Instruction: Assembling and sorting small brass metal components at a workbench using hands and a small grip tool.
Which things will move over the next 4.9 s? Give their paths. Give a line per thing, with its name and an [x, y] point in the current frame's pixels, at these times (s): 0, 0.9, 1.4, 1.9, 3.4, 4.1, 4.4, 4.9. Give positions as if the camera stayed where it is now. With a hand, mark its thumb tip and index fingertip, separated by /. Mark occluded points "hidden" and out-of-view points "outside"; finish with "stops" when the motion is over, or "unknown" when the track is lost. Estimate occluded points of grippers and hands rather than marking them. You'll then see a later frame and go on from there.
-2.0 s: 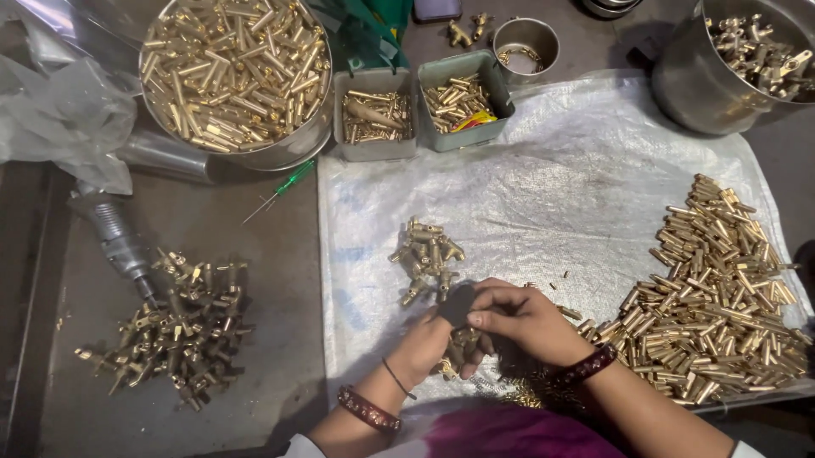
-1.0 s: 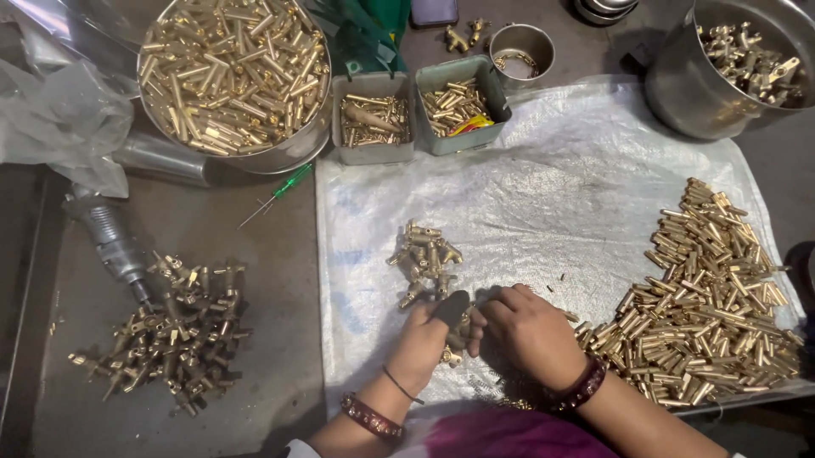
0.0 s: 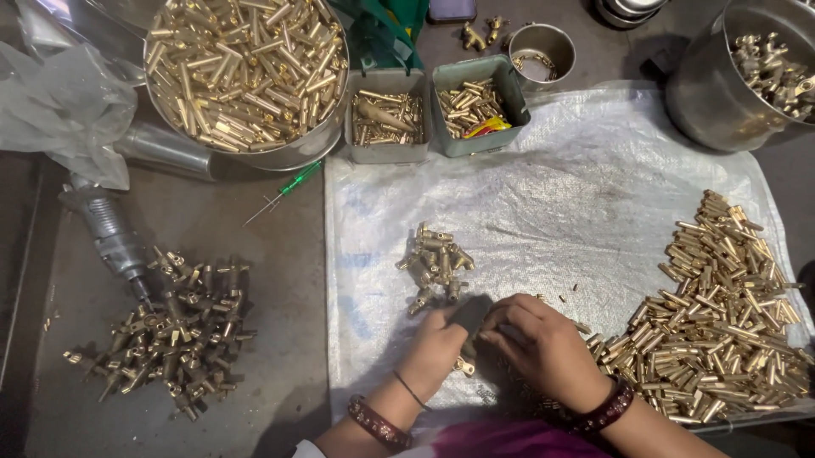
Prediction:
red and yellow sachet: [488, 127] [488, 127] [488, 127] [488, 127] [550, 242] [539, 306] [541, 310] [532, 312]
left hand: [474, 319]/[488, 324] [217, 323]/[206, 296] [522, 379]/[532, 366] [511, 348]/[524, 355] [507, 314]/[533, 324] [524, 338]/[531, 329] stops
right hand: [489, 338]/[492, 323] [573, 350]/[575, 338] [571, 355]/[562, 334] [545, 310]/[541, 289] [557, 240]/[550, 236] [557, 328]/[541, 327] [559, 335]/[544, 333] [555, 328]/[549, 315]

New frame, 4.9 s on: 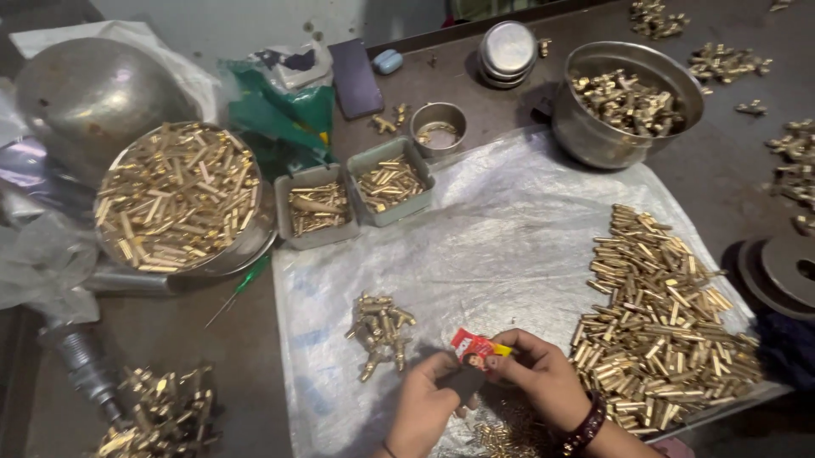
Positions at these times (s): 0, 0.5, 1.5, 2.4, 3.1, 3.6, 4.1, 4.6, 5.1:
red and yellow sachet: [478, 349] [478, 339] [474, 336] [485, 378] [490, 370] [480, 380] [478, 379] [479, 380] [467, 362]
left hand: [468, 382]/[471, 371] [452, 342]/[473, 325] [468, 369]/[480, 351] [464, 376]/[475, 359] [467, 374]/[475, 358] [464, 368]/[467, 362] [464, 374]/[472, 361] [471, 369]/[478, 358] [468, 380]/[475, 358]

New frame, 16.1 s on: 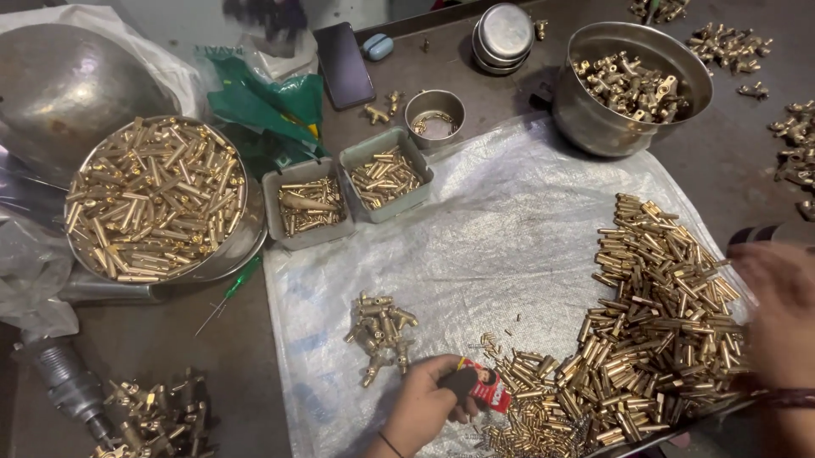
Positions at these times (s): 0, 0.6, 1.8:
red and yellow sachet: [486, 387] [469, 363] [469, 372]
left hand: [463, 388]/[477, 375] [448, 378]/[454, 346] [451, 392]/[456, 371]
right hand: [750, 267]/[743, 256] [485, 363]/[473, 349] [480, 365]/[472, 361]

